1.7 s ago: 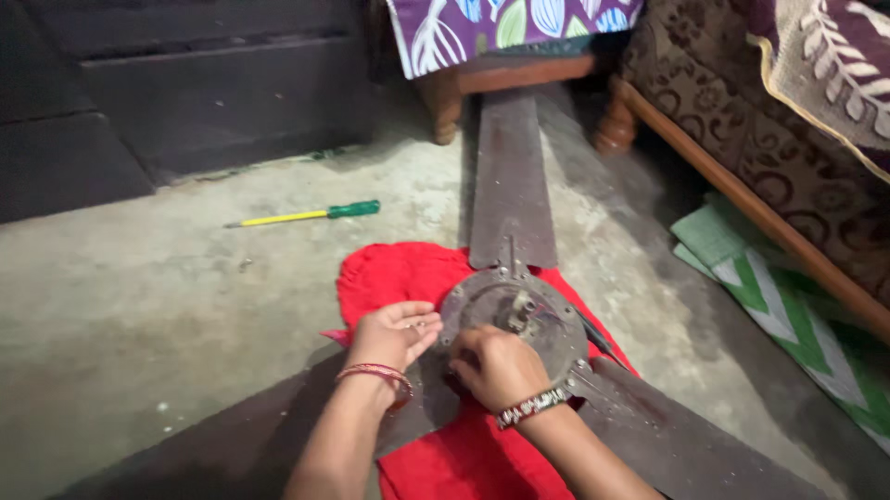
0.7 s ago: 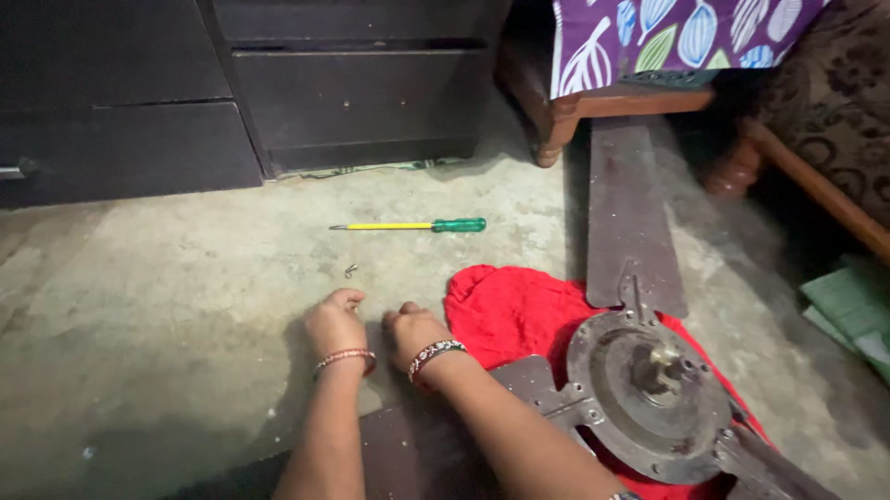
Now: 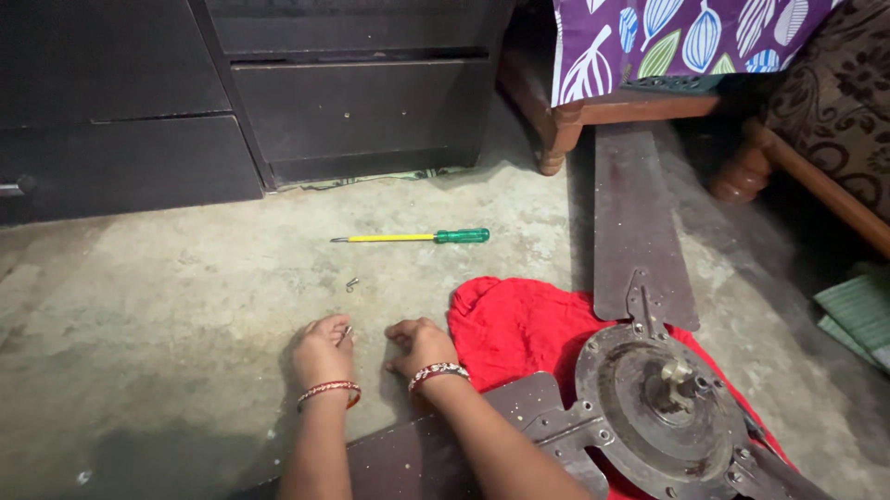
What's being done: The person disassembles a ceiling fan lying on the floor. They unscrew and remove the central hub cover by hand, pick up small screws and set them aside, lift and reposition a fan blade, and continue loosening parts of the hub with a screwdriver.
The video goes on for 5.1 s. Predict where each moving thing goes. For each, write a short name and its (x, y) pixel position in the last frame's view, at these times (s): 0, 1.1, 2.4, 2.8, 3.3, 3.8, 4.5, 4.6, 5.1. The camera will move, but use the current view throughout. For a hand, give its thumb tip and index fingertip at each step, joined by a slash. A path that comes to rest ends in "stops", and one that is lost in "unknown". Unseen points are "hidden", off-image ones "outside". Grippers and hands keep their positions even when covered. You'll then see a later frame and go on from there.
black-handled screwdriver: (754, 428) (754, 428) (754, 428) (724, 405) (696, 384) (660, 375) stops
small metal screws: (345, 333) (352, 300) (356, 294) stops
left hand: (354, 331)/(348, 310) (361, 304)/(334, 266) (549, 302)/(552, 270) (661, 336)/(673, 302) (653, 384)/(655, 354) (647, 393)/(633, 372) (656, 397)/(640, 374) (654, 396)/(640, 374) (651, 406)/(641, 378)
right hand: (385, 368)/(386, 331) (359, 314)/(369, 300) (561, 328)/(563, 288) (651, 339)/(657, 307) (682, 396)/(680, 372) (655, 393)/(644, 368) (665, 388)/(657, 377) stops

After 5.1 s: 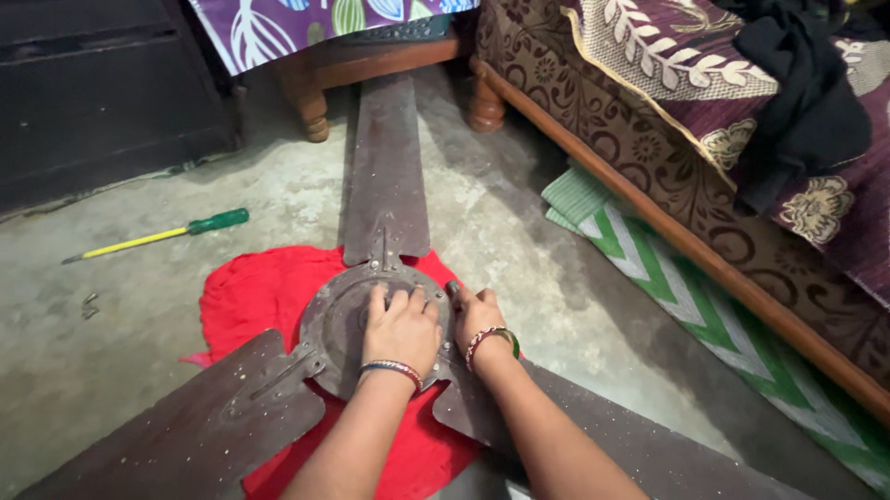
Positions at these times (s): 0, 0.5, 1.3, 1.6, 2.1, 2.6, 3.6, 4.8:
brown fan blade: (174, 431) (174, 431) (174, 431) (174, 431) (174, 431) (174, 431) outside outside
black-handled screwdriver: (455, 293) (458, 302) hidden hidden (470, 322) (470, 322) (470, 322) hidden
left hand: (438, 326)/(431, 305) (399, 320)/(414, 295) (346, 362)/(367, 323) (350, 372)/(349, 312) (344, 399)/(317, 319) (329, 393)/(292, 308) (309, 324)/(305, 282) (159, 391)/(155, 368)
right hand: (464, 310)/(454, 297) (461, 316)/(454, 292) (433, 323)/(425, 299) (404, 345)/(382, 328) (360, 398)/(333, 364) (358, 408)/(331, 368) (310, 353)/(314, 328) (240, 329)/(222, 298)

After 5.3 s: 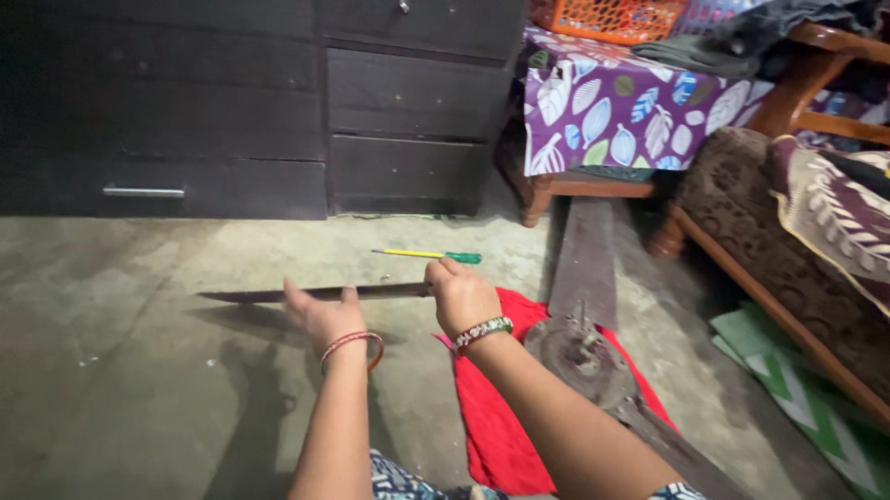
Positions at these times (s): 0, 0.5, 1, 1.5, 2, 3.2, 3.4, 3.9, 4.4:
brown fan blade: (327, 293) (255, 297) (199, 270) (188, 286) (189, 296) (184, 281) stops
left hand: (350, 267)/(269, 259) (300, 282)/(303, 283) (323, 282)/(285, 273) (336, 317)/(300, 315) (323, 308)/(311, 319) (298, 326)/(272, 307) (297, 325)/(269, 301) (346, 270)/(318, 241) (437, 250)/(409, 213)
right hand: (436, 285)/(435, 283) (380, 296)/(377, 293) (320, 265)/(319, 259) (305, 301)/(308, 280) (319, 354)/(312, 320) (315, 344)/(308, 308) (335, 348)/(321, 309) (378, 302)/(363, 254) (473, 287)/(459, 233)

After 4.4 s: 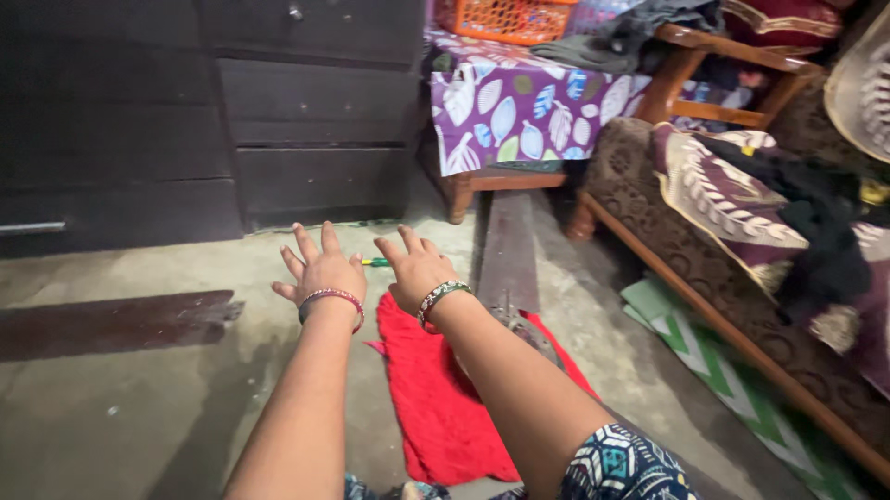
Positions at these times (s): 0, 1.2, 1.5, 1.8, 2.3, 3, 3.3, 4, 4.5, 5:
black-handled screwdriver: hidden hidden hidden hidden (532, 372) (533, 371) (533, 370) (556, 344) (579, 355) (583, 357)
left hand: (358, 259)/(325, 223) (535, 325)/(535, 282) (546, 348)/(552, 311) (548, 375)/(551, 334) (530, 388)/(531, 367) (532, 390)/(541, 351) (530, 390)/(538, 355) (536, 387)/(537, 359) (558, 354)/(545, 358) (511, 360)/(520, 314)
right hand: (398, 290)/(378, 239) (544, 339)/(544, 299) (546, 358)/(550, 324) (559, 387)/(565, 357) (551, 390)/(549, 382) (528, 390)/(541, 379) (533, 389)/(541, 381) (553, 355)/(556, 352) (571, 364)/(570, 360) (566, 357)/(564, 364)

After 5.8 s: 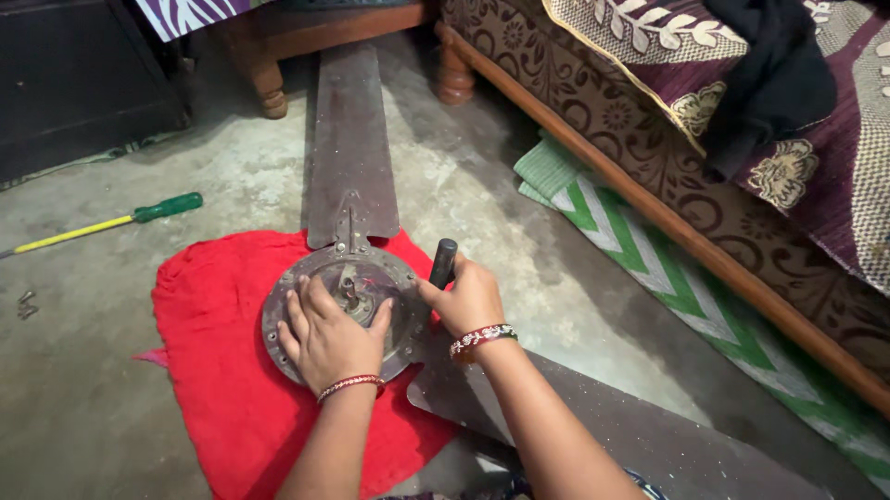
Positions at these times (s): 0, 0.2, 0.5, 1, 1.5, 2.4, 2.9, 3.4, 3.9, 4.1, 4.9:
black-handled screwdriver: (441, 272) (449, 272) (459, 276) (450, 277) (440, 274) (440, 274) (438, 274) (444, 282) (445, 270) (448, 283) (397, 270)
left hand: (387, 303)/(311, 277) (389, 305)/(316, 281) (391, 305)/(319, 282) (389, 305)/(321, 285) (393, 302)/(403, 260) (382, 302)/(376, 274) (380, 302)/(373, 273) (379, 301)/(374, 272) (380, 302)/(374, 266) (398, 297)/(398, 246) (402, 243)/(405, 224)
right hand: (420, 284)/(448, 281) (425, 281)/(447, 278) (441, 264)/(457, 282) (427, 270)/(451, 283) (422, 268)/(442, 275) (423, 280)/(444, 277) (418, 279)/(442, 278) (429, 302)/(444, 287) (436, 279)/(447, 270) (438, 288)/(448, 272) (433, 369)/(438, 316)

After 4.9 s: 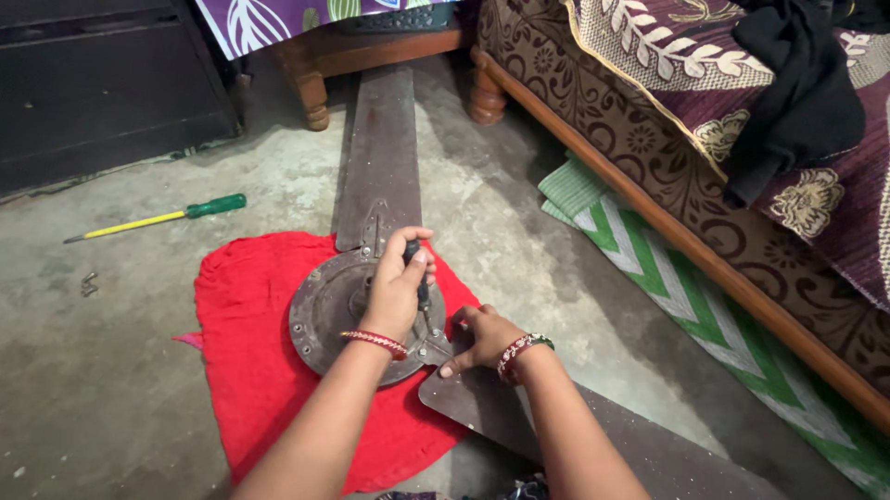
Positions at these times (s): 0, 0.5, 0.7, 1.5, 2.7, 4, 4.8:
black-handled screwdriver: (419, 278) (419, 280) (418, 282) (426, 287) (422, 308) (410, 318) (427, 313)
left hand: (426, 252)/(430, 234) (432, 263)/(430, 244) (431, 266)/(429, 247) (439, 272)/(437, 256) (439, 275)/(423, 259) (409, 292)/(406, 298) (429, 284)/(425, 283)
right hand: (448, 378)/(456, 327) (441, 393)/(453, 328) (450, 392)/(455, 321) (446, 437)/(466, 333) (438, 421)/(460, 327) (444, 422)/(476, 334) (432, 414)/(446, 334)

